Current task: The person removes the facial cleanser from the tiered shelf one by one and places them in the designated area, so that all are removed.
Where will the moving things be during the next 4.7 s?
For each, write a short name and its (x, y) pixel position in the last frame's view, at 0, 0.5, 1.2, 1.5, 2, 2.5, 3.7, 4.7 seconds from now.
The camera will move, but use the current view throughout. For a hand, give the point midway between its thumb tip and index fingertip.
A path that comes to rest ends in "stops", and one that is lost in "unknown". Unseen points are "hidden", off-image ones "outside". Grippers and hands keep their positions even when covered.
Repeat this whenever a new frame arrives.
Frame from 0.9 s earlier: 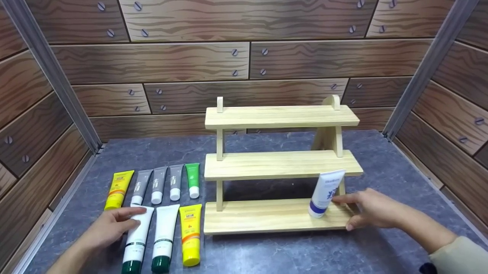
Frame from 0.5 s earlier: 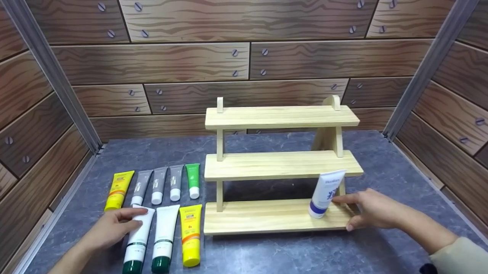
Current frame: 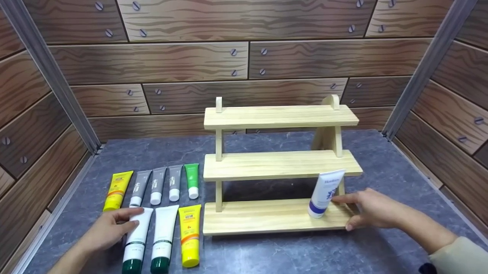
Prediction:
left hand: (153, 217) (151, 216) (147, 218) (145, 218) (141, 213) (154, 206) (266, 188) (333, 196)

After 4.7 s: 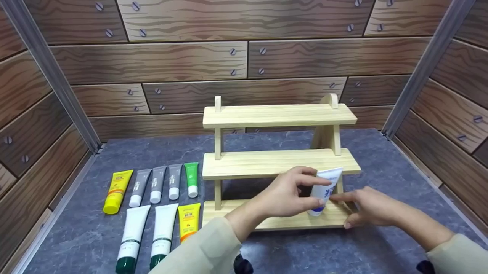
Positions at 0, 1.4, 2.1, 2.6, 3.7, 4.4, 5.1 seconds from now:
white tube with blue band and lettering: (323, 192) (281, 204) (201, 196) (157, 193) (100, 227) (102, 241) (102, 242)
left hand: (331, 194) (291, 195) (209, 185) (165, 178) (118, 206) (123, 220) (124, 223)

